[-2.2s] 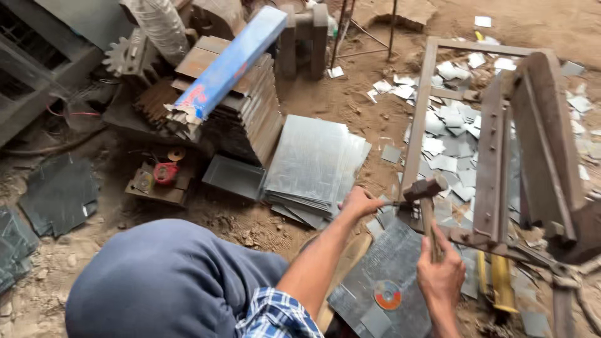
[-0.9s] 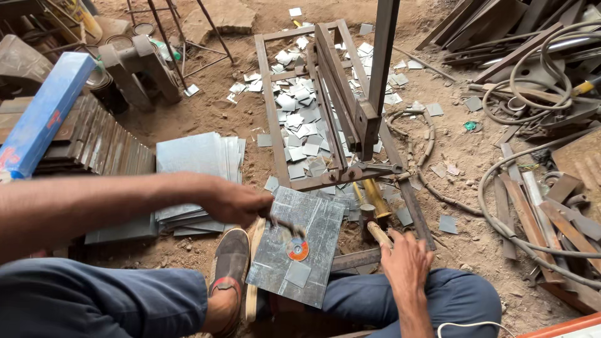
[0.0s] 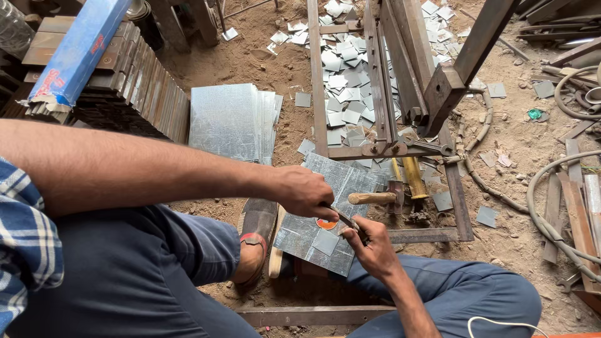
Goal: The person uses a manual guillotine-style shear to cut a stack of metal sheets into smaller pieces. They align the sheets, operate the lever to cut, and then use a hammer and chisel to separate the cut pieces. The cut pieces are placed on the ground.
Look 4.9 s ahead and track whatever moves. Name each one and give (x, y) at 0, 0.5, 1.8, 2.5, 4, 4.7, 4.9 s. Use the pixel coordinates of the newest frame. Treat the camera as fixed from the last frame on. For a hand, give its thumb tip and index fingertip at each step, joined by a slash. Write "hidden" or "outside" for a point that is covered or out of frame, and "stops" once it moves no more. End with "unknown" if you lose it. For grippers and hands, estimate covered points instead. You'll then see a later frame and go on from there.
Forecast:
dark metal divider tool: (344, 220) (333, 221) (333, 221) (329, 225) (345, 209) (341, 208) (341, 208)
left hand: (337, 221)/(308, 211) (319, 226)/(303, 210) (323, 226)/(307, 219) (316, 232)/(314, 225) (327, 205)/(329, 195) (317, 198)/(317, 193) (320, 200)/(315, 193)
right hand: (343, 231)/(349, 239) (331, 240)/(344, 239) (334, 238)/(335, 235) (331, 238)/(338, 236) (341, 221)/(343, 223) stops

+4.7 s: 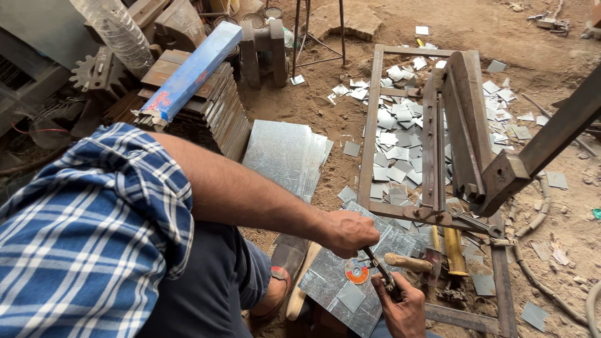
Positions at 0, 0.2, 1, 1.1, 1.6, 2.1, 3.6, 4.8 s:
dark metal divider tool: (377, 265) (377, 265) (375, 270) (374, 269) (374, 271) (376, 271) (396, 251) (401, 255)
left hand: (354, 249)/(355, 245) (358, 252)/(353, 243) (351, 254)/(351, 251) (352, 253)/(350, 250) (352, 254)/(350, 250) (354, 256)/(352, 251) (379, 243)/(372, 240) (392, 240)/(390, 232)
right hand: (375, 279)/(376, 281) (375, 279)/(376, 282) (374, 285)/(379, 292) (374, 286)/(378, 290) (374, 286)/(378, 291) (376, 287)/(381, 289) (393, 280)/(388, 282) (392, 280)/(384, 283)

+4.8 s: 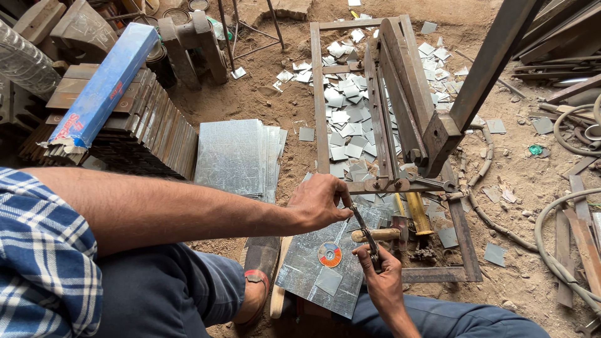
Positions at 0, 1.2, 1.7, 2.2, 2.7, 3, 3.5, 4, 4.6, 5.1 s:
dark metal divider tool: (362, 226) (371, 220) (367, 218) (367, 221) (361, 224) (346, 211) (325, 223) (322, 233) (318, 230) (317, 228)
small square metal piece: (328, 280) (328, 280) (328, 280) (328, 280) (328, 280) (328, 280) (328, 280) (334, 278) (347, 261) (339, 246)
left hand: (350, 215)/(348, 207) (360, 210)/(360, 207) (346, 211)/(343, 200) (356, 212)/(344, 195) (361, 217)/(357, 209) (352, 207)/(349, 197) (332, 227)/(330, 218) (325, 240)/(327, 228) (310, 223)/(315, 227) (314, 220)/(322, 218)
right hand: (359, 252)/(354, 256) (363, 251)/(358, 252) (373, 245)/(361, 261) (371, 249)/(363, 266) (350, 256)/(356, 239) (342, 259)/(368, 236) (323, 289)/(341, 267) (328, 290)/(339, 265) (346, 262)/(347, 254) (341, 243)/(345, 241)

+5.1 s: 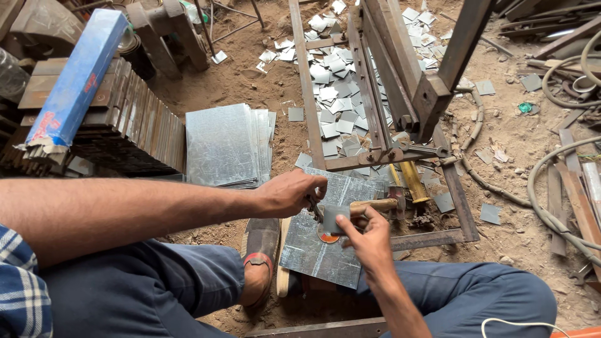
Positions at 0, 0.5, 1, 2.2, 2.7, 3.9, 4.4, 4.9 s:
left hand: (310, 198)/(317, 195) (321, 200)/(322, 200) (322, 218)/(322, 207) (318, 215)/(320, 207) (317, 218)/(319, 210) (318, 216)/(319, 208) stops
right hand: (338, 218)/(343, 216) (336, 224)/(337, 217) (353, 217)/(344, 215) (349, 220)/(339, 213) (348, 220)/(339, 213) (345, 223)/(337, 216) stops

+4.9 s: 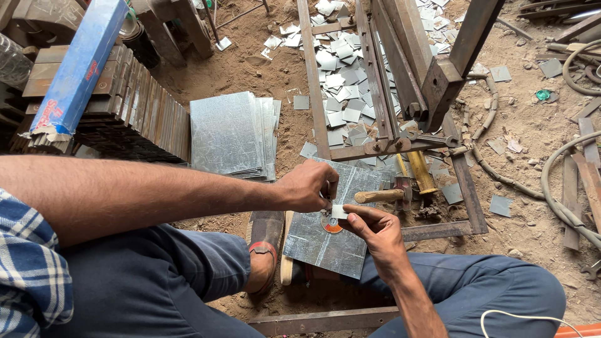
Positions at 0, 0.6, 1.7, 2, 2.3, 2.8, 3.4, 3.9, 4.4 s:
right hand: (350, 218)/(345, 207) (362, 211)/(352, 206) (354, 214)/(344, 210) (352, 216)/(344, 211) (353, 216)/(345, 208) (358, 212)/(355, 196) (357, 218)/(355, 197) stops

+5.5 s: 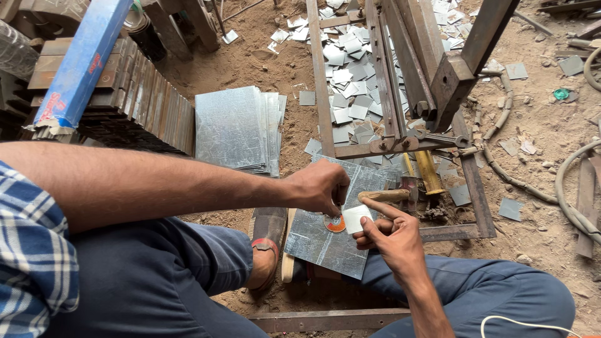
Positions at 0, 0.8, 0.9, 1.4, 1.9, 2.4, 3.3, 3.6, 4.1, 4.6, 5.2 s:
small square metal piece: (358, 219) (354, 216) (355, 217) (356, 216) (363, 219) (363, 220) (349, 234) (354, 230) (343, 237) (359, 231) (354, 226)
left hand: (333, 211)/(335, 203) (332, 209)/(332, 199) (332, 208)/(332, 198) (333, 207)/(333, 198) (334, 208)/(335, 199) (331, 210)/(334, 203) (330, 228)/(335, 215) (329, 223)/(332, 215) (334, 212)/(334, 204) stops
right hand: (362, 221)/(363, 199) (360, 219)/(361, 200) (360, 219)/(361, 199) (360, 219)/(362, 198) (362, 228)/(359, 224) (365, 213)/(364, 224) (350, 223)/(351, 240) (353, 221)/(354, 232) (345, 238)/(343, 238) (353, 225)/(354, 235) (356, 219)/(350, 226)

